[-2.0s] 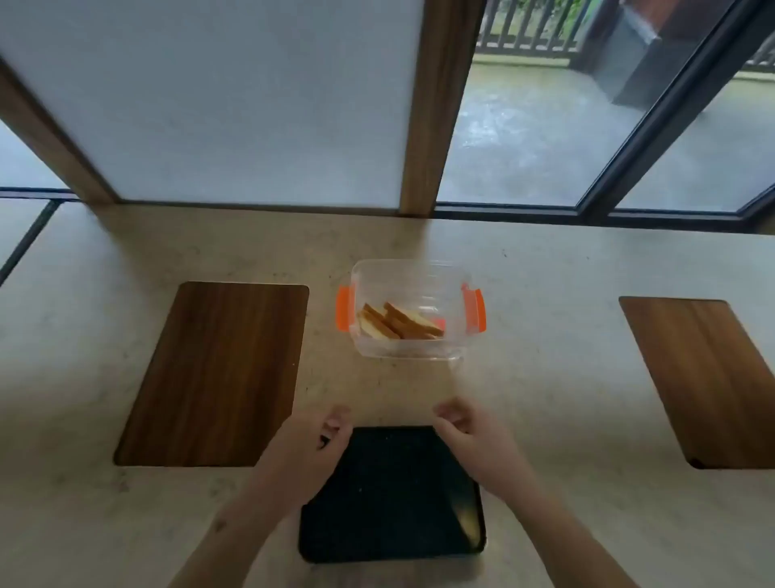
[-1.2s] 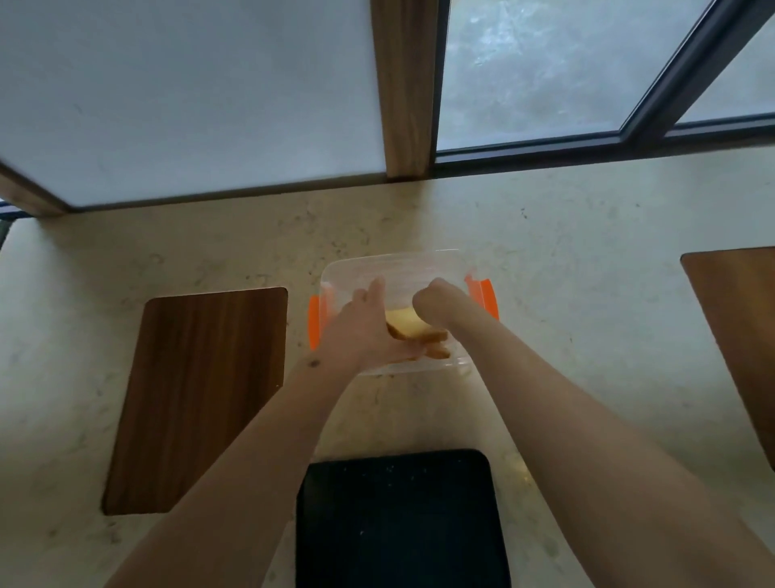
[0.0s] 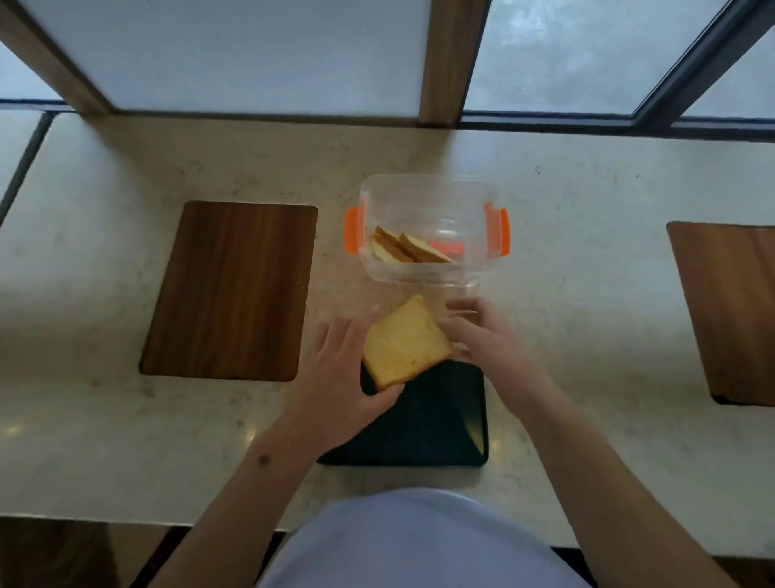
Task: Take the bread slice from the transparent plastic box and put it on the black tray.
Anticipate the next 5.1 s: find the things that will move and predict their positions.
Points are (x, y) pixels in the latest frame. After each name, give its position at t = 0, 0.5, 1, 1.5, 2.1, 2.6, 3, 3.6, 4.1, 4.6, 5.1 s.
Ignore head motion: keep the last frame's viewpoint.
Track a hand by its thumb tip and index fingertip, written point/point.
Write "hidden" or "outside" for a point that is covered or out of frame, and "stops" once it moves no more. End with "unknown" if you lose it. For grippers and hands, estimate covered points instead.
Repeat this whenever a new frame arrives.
bread slice: (406, 343) (379, 438) (352, 435) stops
bread slice: (425, 250) (425, 250) (425, 250) (425, 250) (425, 250) (434, 255) (438, 249) (437, 216) (419, 428) (424, 417) (420, 419)
left hand: (404, 387)/(378, 309) (364, 468)/(366, 404) (336, 457)/(342, 397) (341, 463)/(340, 400) (422, 236)/(425, 216) (434, 271)/(429, 230) (433, 268)/(426, 227) (443, 256)/(431, 177) (414, 472)/(401, 382) (420, 451)/(412, 381) (412, 298)/(408, 263)
right hand: (435, 318)/(441, 303) (401, 439)/(412, 412) (380, 447)/(386, 426) (377, 447)/(380, 430) (441, 225)/(433, 210) (435, 255)/(446, 256) (442, 245)/(442, 250) (447, 211)/(459, 198) (436, 424)/(443, 404) (443, 425)/(452, 400) (454, 301)/(451, 295)

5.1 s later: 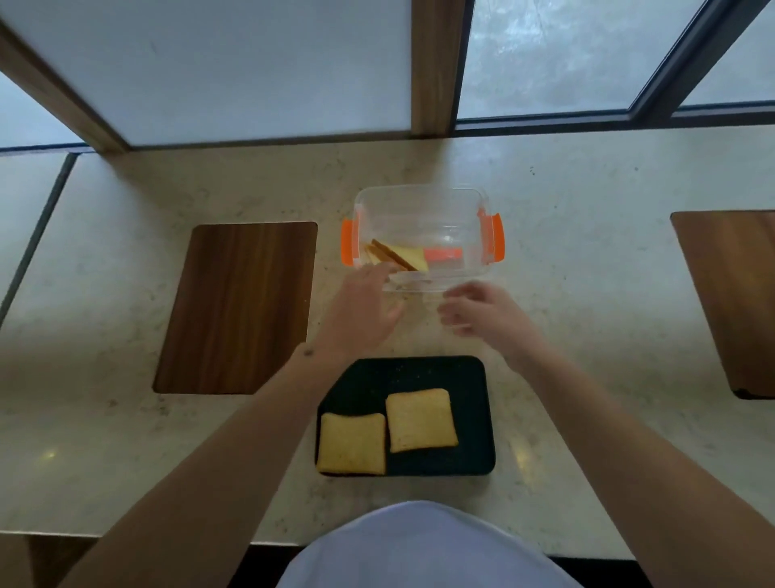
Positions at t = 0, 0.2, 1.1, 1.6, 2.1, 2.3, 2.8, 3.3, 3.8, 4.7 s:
bread slice: (403, 256) (403, 256) (418, 264) (426, 253) (438, 249) (426, 332) (410, 401) (399, 404) stops
bread slice: (379, 257) (379, 257) (379, 257) (379, 257) (379, 257) (379, 257) (379, 257) hidden hidden (389, 283)
left hand: (404, 302)/(399, 268) (405, 246)/(399, 217) (412, 279)/(401, 259) (422, 263)/(420, 231) (433, 284)/(435, 210) (425, 369)/(420, 295) (409, 426)/(406, 367) (424, 280)/(416, 241) (421, 262)/(409, 253) (404, 288)/(405, 267)
right hand: (445, 303)/(443, 297) (430, 234)/(424, 239) (420, 252)/(427, 267) (424, 242)/(421, 238) (449, 243)/(459, 237) (427, 336)/(436, 318) (421, 399)/(431, 374) (427, 272)/(430, 267) (416, 246)/(415, 256) (406, 266)/(398, 274)

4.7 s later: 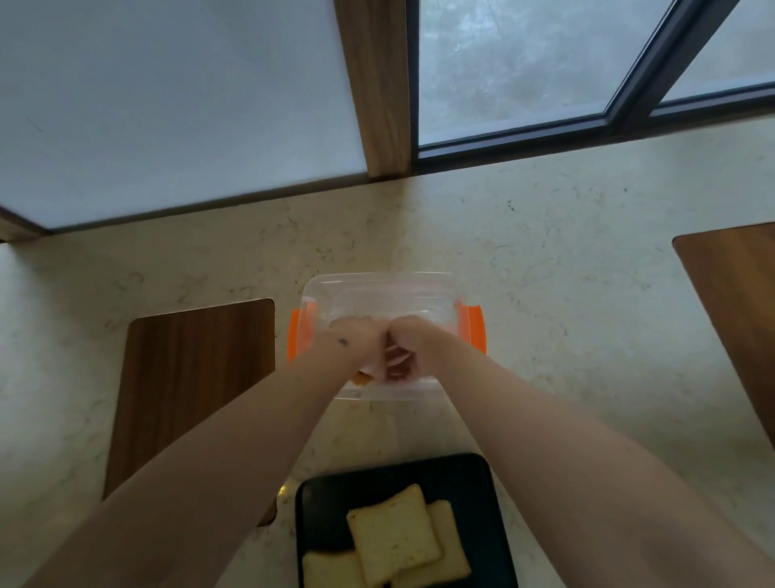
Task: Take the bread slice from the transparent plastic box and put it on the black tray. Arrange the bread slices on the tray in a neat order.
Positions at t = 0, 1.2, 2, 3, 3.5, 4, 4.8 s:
bread slice: (443, 553) (443, 553) (443, 553) (424, 538) (418, 539) (418, 549) (451, 502)
bread slice: (394, 533) (394, 533) (394, 533) (392, 495) (356, 477) (350, 479) (350, 479)
bread slice: (363, 376) (376, 568) outside outside stops
left hand: (382, 378)/(380, 350) (371, 493)/(370, 477) (313, 564)/(300, 535) (402, 546)/(372, 470) (353, 520)/(330, 486) outside/(402, 587) (453, 530)/(404, 474)
right hand: (381, 351)/(373, 360) (402, 480)/(400, 460) (424, 561)/(418, 552) (456, 558)/(463, 536) (454, 551)/(458, 537) (456, 567)/(458, 543) (487, 532)/(486, 508)

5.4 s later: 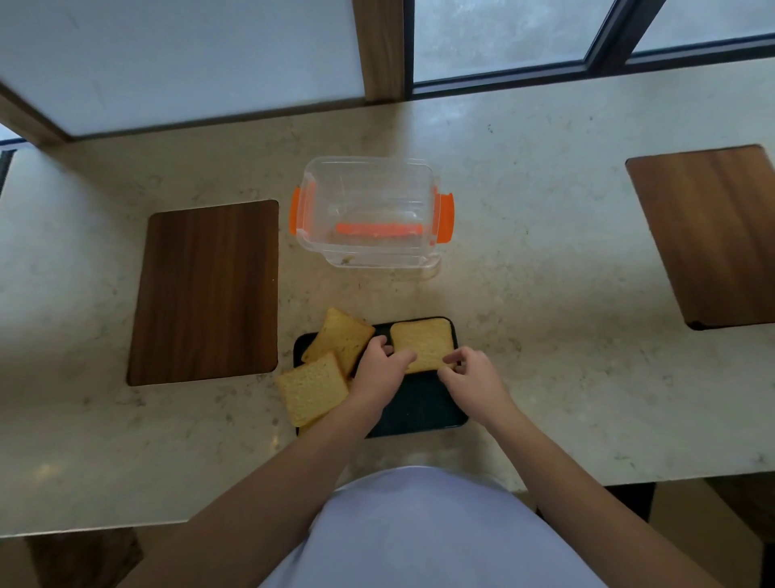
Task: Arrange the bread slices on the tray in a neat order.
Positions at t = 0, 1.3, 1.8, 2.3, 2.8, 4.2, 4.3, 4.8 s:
bread slice: (311, 389) (305, 391) (348, 399) (415, 427) (425, 412) (430, 403) stops
left hand: (412, 349)/(385, 334) (292, 395)/(294, 395) (330, 398)/(326, 386) (400, 422)/(397, 424) (405, 407)/(395, 388) (411, 400)/(409, 389) (412, 402)/(411, 386) (404, 416)/(413, 376)
right hand: (443, 367)/(444, 357) (344, 397)/(352, 391) (395, 397)/(395, 391) (454, 424)/(453, 423) (460, 419)/(461, 410) (456, 402)/(452, 367) (456, 401)/(453, 366) (454, 411)/(452, 368)

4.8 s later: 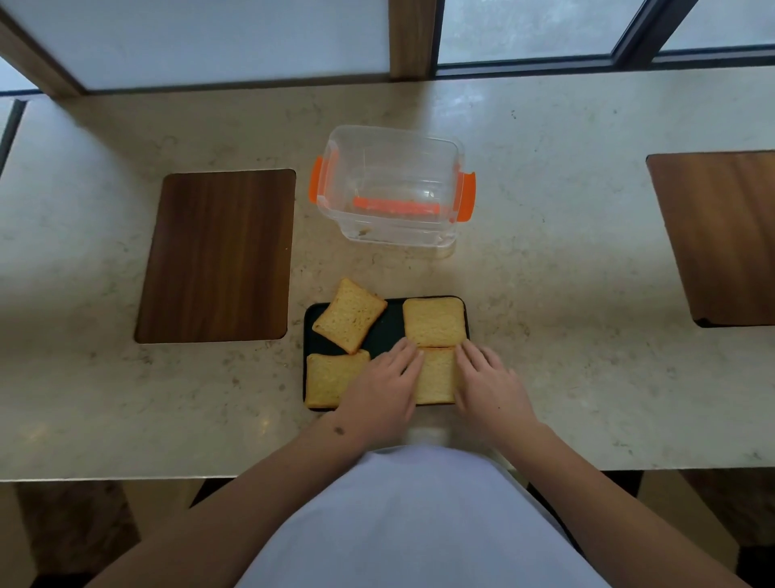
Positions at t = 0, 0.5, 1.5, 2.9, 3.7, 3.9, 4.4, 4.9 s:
bread slice: (350, 315) (350, 315) (350, 315) (347, 315) (341, 317) (340, 325) stops
left hand: (410, 387)/(421, 348) (433, 402)/(427, 350) (299, 394)/(311, 384) (322, 338)/(314, 345) (327, 325)/(330, 315) (326, 340)/(319, 344) (322, 336)/(318, 341) (330, 344)/(330, 308)
right hand: (459, 386)/(459, 345) (443, 388)/(457, 349) (388, 407)/(382, 386) (369, 314)/(380, 288) (356, 331)/(372, 314) (358, 337)/(369, 327) (356, 339)/(366, 344) (354, 335)/(362, 299)

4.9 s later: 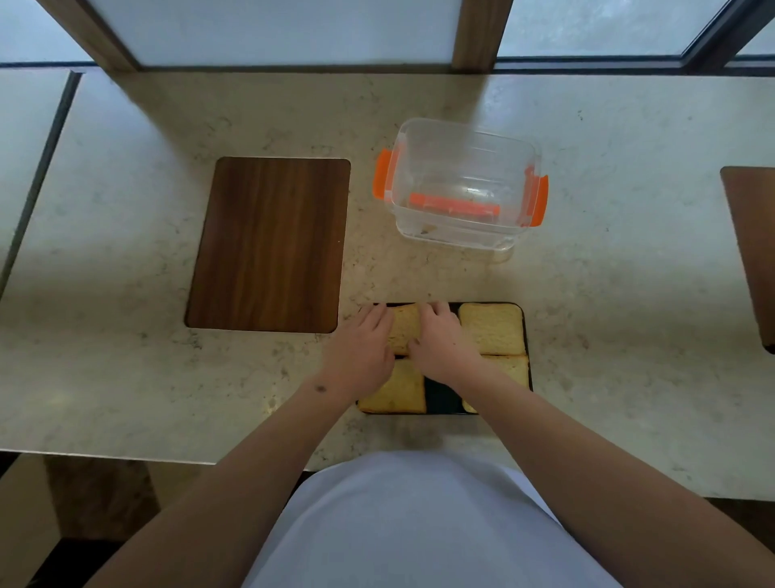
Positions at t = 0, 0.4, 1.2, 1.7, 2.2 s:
left hand: (388, 346)/(389, 308) (387, 346)/(378, 307) (399, 359)/(397, 326) (406, 380)/(396, 337) (422, 399)/(415, 358)
right hand: (413, 338)/(420, 301) (413, 338)/(418, 313) (418, 362)/(410, 318) (431, 370)/(439, 328) (483, 388)/(498, 351)

